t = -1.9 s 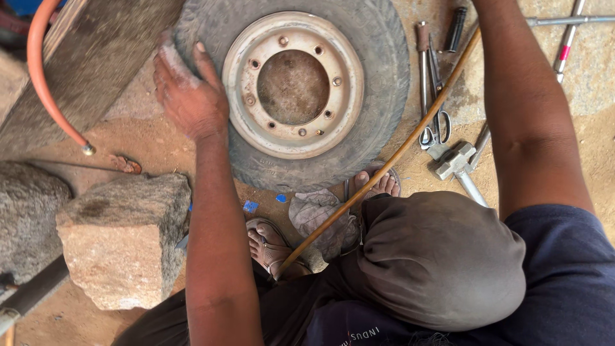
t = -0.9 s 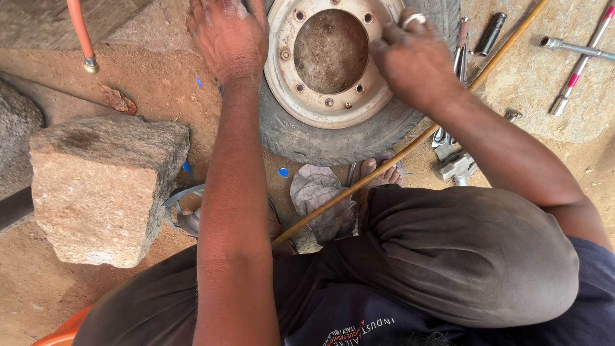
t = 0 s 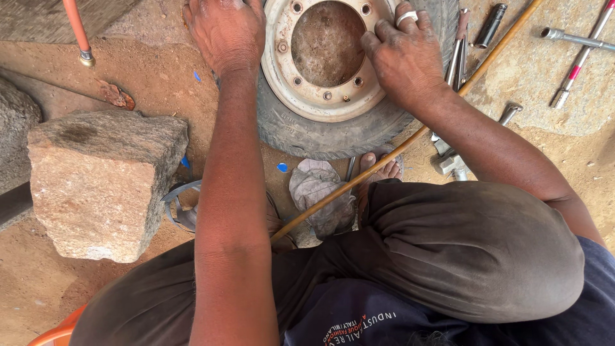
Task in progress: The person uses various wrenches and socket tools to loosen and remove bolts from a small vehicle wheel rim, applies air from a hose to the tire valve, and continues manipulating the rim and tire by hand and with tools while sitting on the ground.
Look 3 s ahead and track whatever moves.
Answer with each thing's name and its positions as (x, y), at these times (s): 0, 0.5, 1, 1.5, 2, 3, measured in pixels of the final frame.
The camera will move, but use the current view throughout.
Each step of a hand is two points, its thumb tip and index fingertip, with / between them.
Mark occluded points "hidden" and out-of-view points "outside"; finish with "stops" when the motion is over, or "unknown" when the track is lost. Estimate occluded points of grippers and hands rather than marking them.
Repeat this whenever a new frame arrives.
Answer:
left hand: outside outside (282, 2)/outside (379, 50)/(372, 32) (379, 54)/(384, 32) (379, 53)/(373, 33)
right hand: (379, 50)/(371, 35) (379, 52)/(377, 41) (373, 50)/(371, 40) (415, 35)/(434, 5) (413, 39)/(427, 5) (423, 41)/(437, 10)

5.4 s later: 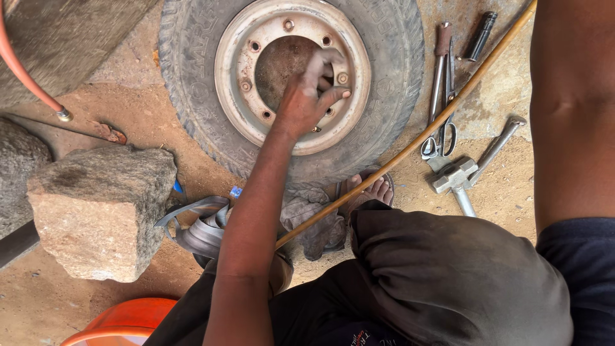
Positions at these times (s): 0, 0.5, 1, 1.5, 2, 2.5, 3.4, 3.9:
left hand: (348, 92)/(343, 71) (346, 87)/(344, 70) (214, 42)/(181, 34) (208, 44)/(174, 29) (210, 43)/(174, 29) (210, 45)/(177, 32) (211, 45)/(182, 34) (213, 45)/(183, 37)

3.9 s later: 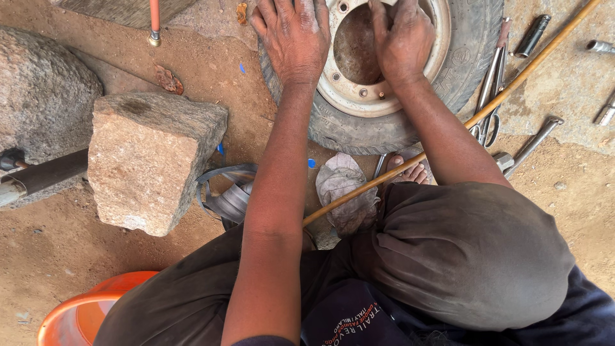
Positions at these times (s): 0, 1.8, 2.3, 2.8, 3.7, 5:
left hand: outside outside outside (319, 0)/outside (318, 10)/outside (318, 11)/outside

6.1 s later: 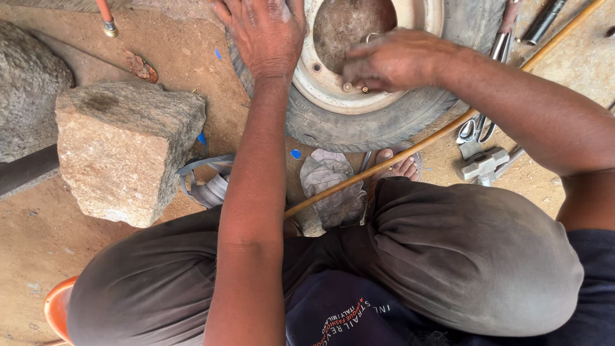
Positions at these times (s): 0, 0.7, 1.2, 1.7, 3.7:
left hand: outside outside outside outside (359, 101)/(335, 58)
right hand: (365, 88)/(342, 75) (366, 91)/(343, 79) (357, 86)/(336, 74) (313, 39)/(320, 18) outside

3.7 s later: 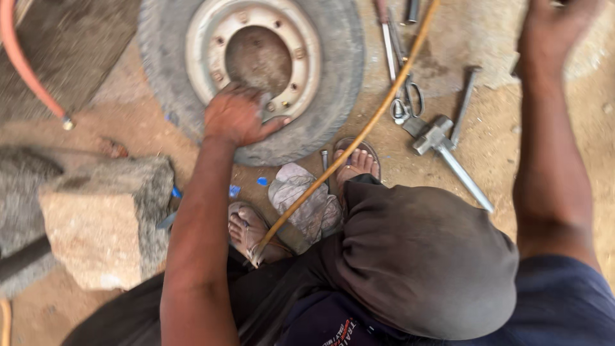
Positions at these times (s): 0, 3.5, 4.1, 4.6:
left hand: (288, 122)/(265, 93) (325, 36)/(295, 24) (325, 52)/(290, 51) (324, 47)/(289, 46)

